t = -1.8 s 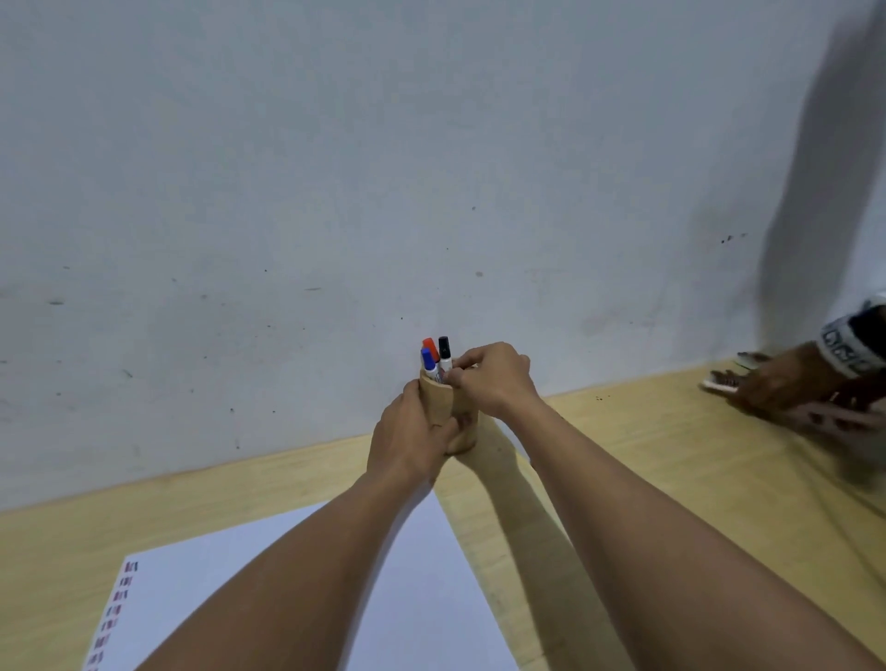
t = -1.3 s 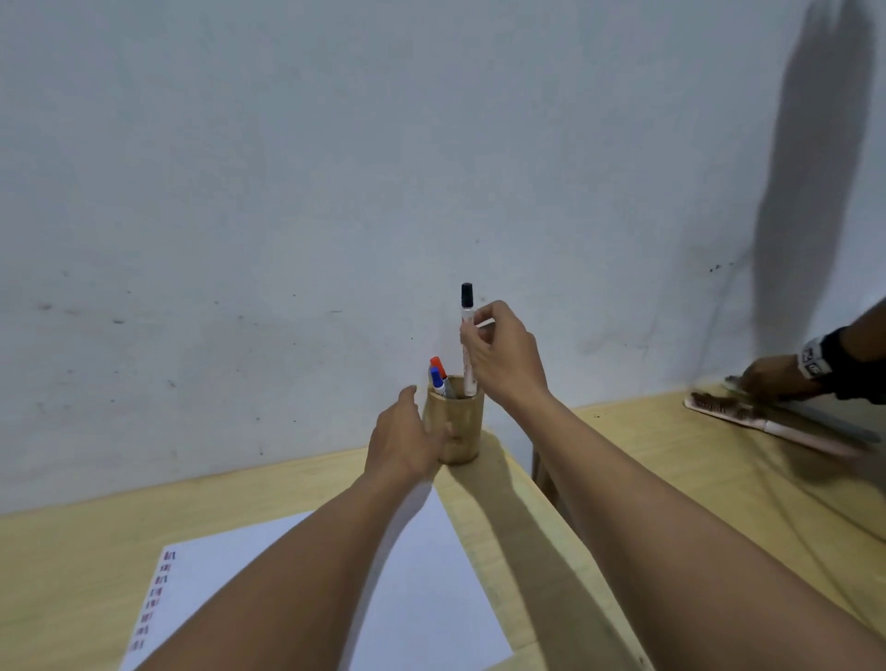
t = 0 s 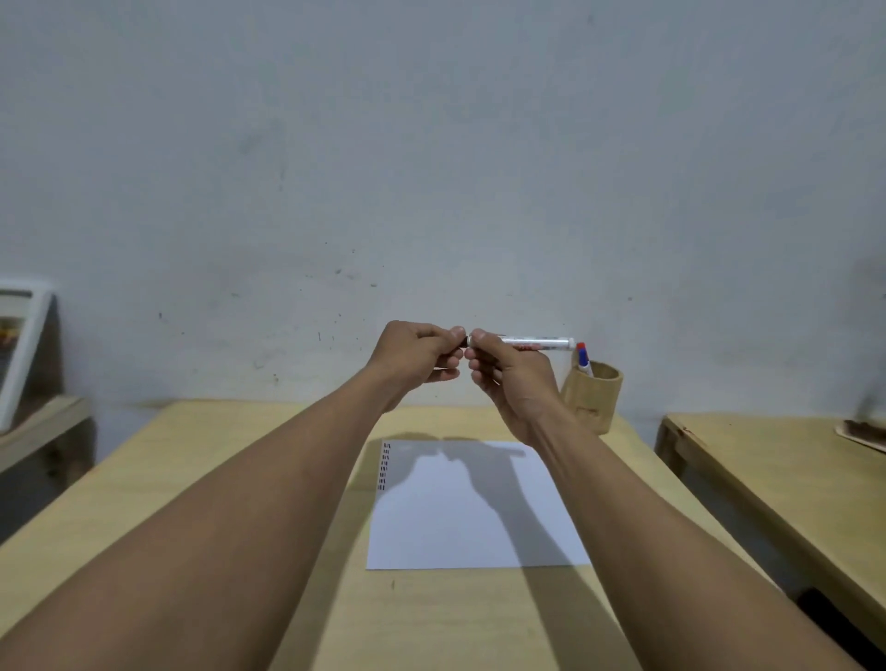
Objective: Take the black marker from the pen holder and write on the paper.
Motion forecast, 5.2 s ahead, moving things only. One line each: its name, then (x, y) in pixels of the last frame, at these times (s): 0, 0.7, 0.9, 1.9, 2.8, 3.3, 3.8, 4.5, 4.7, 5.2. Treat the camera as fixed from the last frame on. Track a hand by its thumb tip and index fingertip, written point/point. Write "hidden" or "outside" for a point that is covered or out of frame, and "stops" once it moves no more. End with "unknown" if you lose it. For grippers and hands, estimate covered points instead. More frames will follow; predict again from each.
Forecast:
black marker: (515, 343) (461, 381) (452, 390) (411, 449) (430, 439) (447, 413) (490, 379) (503, 372) (505, 373) (558, 362)
black marker cap: (462, 340) hidden hidden (364, 442) (364, 442) (370, 434) (428, 386) (455, 364) (458, 358) (538, 325)
left hand: (461, 331)/(462, 349) (365, 426)/(359, 418) (357, 443)/(358, 439) (352, 473)/(352, 445) (336, 444)/(340, 431) (357, 426)/(367, 429) (415, 378)/(424, 381) (444, 359)/(451, 364) (450, 353)/(455, 355) (514, 325)/(517, 318)
right hand: (473, 338)/(470, 342) (426, 386)/(424, 389) (417, 397)/(417, 398) (390, 465)/(398, 486) (403, 447)/(403, 466) (427, 414)/(420, 425) (477, 373)/(469, 382) (503, 365)/(499, 367) (501, 368)/(499, 368) (560, 374)/(558, 379)

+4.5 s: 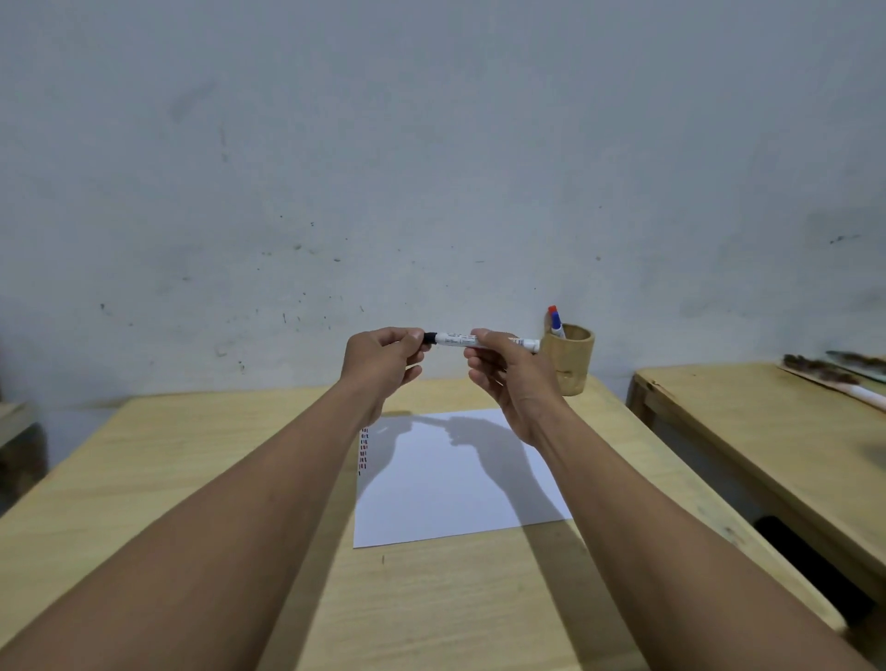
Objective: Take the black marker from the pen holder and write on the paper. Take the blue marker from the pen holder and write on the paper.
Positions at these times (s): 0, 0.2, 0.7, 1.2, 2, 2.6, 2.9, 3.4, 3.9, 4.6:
black marker: (478, 342) (479, 342) (529, 328) (597, 293) (567, 326) hidden hidden hidden hidden (566, 325)
blue marker: (558, 327) (558, 327) (558, 327) (558, 327) (558, 327) (564, 314) (576, 291) (557, 315) (504, 274) (461, 319)
black marker cap: (428, 338) (431, 331) (509, 292) (614, 262) (565, 313) hidden hidden hidden hidden (566, 313)
blue marker cap: (555, 321) (555, 321) (555, 321) (555, 321) (555, 321) (564, 300) (579, 259) (525, 279) (454, 272) hidden
left hand: (417, 333)/(424, 338) (422, 326)/(427, 329) (485, 294)/(488, 286) (577, 369)/(534, 335) (576, 373)/(562, 349) (563, 375)/(553, 351) (553, 347)/(531, 321) (520, 266)/(525, 267) (448, 266)/(451, 270) (374, 342)/(366, 343)
right hand: (476, 335)/(473, 337) (475, 337)/(473, 338) (534, 340)/(532, 345) (596, 293)/(595, 293) (575, 326)/(581, 317) (562, 307)/(568, 315) (581, 269)/(582, 277) (533, 279)/(532, 296) (509, 276)/(510, 273) (424, 322)/(421, 320)

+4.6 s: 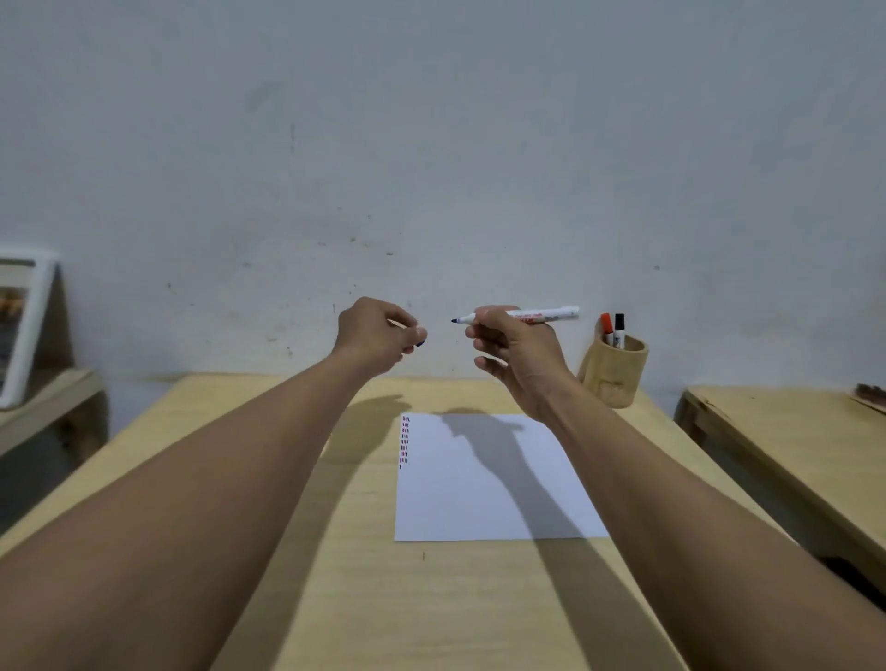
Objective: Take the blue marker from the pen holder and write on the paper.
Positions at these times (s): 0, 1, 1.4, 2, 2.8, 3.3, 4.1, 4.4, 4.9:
blue marker: (516, 317) (432, 421) (434, 422) (453, 409) (499, 362) (550, 326) (585, 326) (615, 336) (674, 304)
blue marker cap: hidden (388, 417) (388, 417) (388, 417) (419, 364) (491, 331) (538, 303) (577, 297) (680, 264)
left hand: (423, 335)/(414, 335) (365, 435)/(366, 448) (371, 439)/(368, 415) (363, 424)/(367, 408) (413, 353)/(418, 357) (483, 322)/(487, 325) (531, 291)/(534, 292) (576, 279)/(579, 279) (615, 356)/(586, 330)
right hand: (478, 317)/(474, 315) (411, 435)/(425, 452) (410, 436)/(425, 451) (417, 415)/(427, 438) (481, 361)/(475, 369) (530, 320)/(526, 328) (584, 327)/(573, 332) (599, 333)/(591, 338) (656, 300)/(656, 307)

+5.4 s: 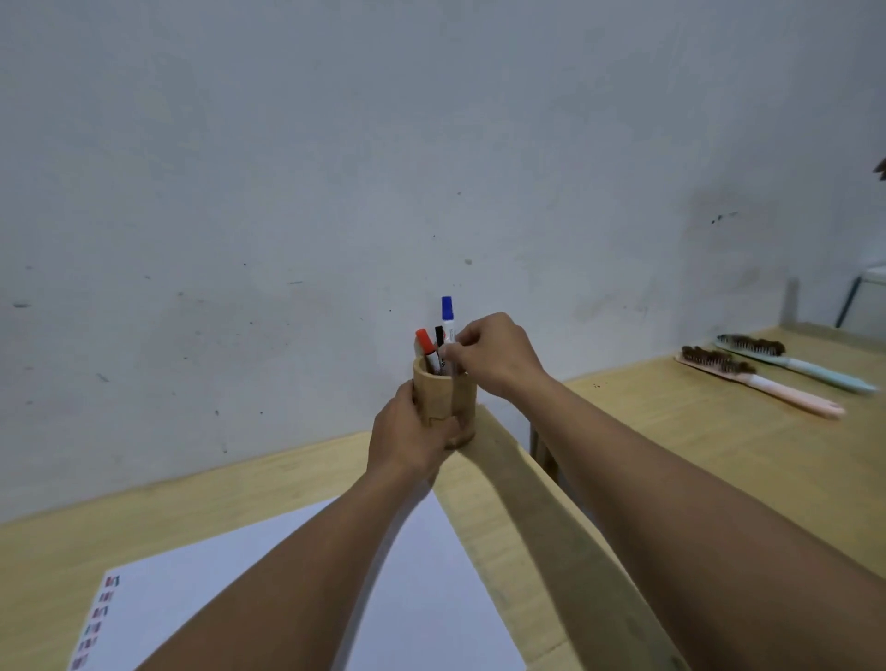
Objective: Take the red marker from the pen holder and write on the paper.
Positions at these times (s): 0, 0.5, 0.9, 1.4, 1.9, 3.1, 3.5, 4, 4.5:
blue marker: (448, 336) (428, 349) stops
red marker: (429, 351) (429, 351) (418, 338) (434, 304) (400, 284) (278, 326) (212, 413) (143, 529) (132, 599)
blue marker cap: (447, 307) (426, 338) stops
red marker cap: (425, 340) (425, 340) (419, 336) (438, 262) (363, 261) (176, 339) (15, 466) (23, 605) (9, 630)
left hand: (462, 418)/(433, 388) (456, 417)/(430, 388) (458, 420)/(428, 394) (457, 422)/(422, 385) (326, 323)/(338, 299) (150, 329)/(179, 346) (44, 469)/(30, 467) (13, 620)/(35, 578) outside
right hand: (443, 345)/(454, 362) (450, 339)/(441, 334) (424, 347)/(437, 356) (430, 260)/(435, 268) (363, 261)/(361, 273) (200, 324)/(205, 335) (139, 425)/(130, 421) (70, 580)/(58, 593) (49, 663)/(88, 665)

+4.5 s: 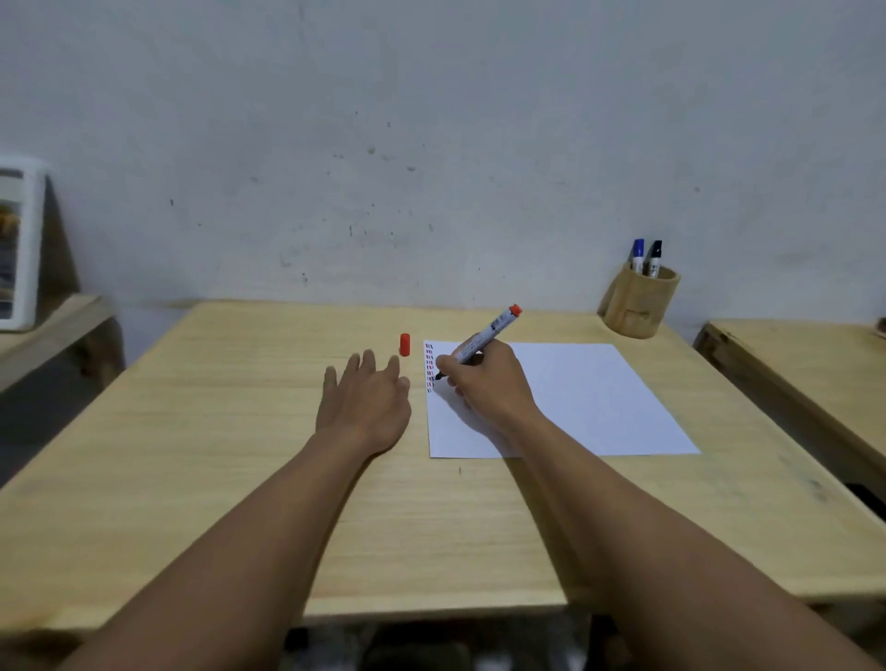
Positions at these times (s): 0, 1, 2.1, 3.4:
red marker: (478, 342) (484, 343) (566, 270) (630, 267)
red marker cap: (404, 344) (404, 344) (493, 274) (608, 223)
left hand: (398, 377)/(390, 354) (387, 366)/(388, 355) (483, 267)/(489, 271) (602, 208)/(620, 199)
right hand: (441, 358)/(449, 369) (447, 358)/(457, 378) (549, 262)/(537, 271) (629, 272)/(621, 278)

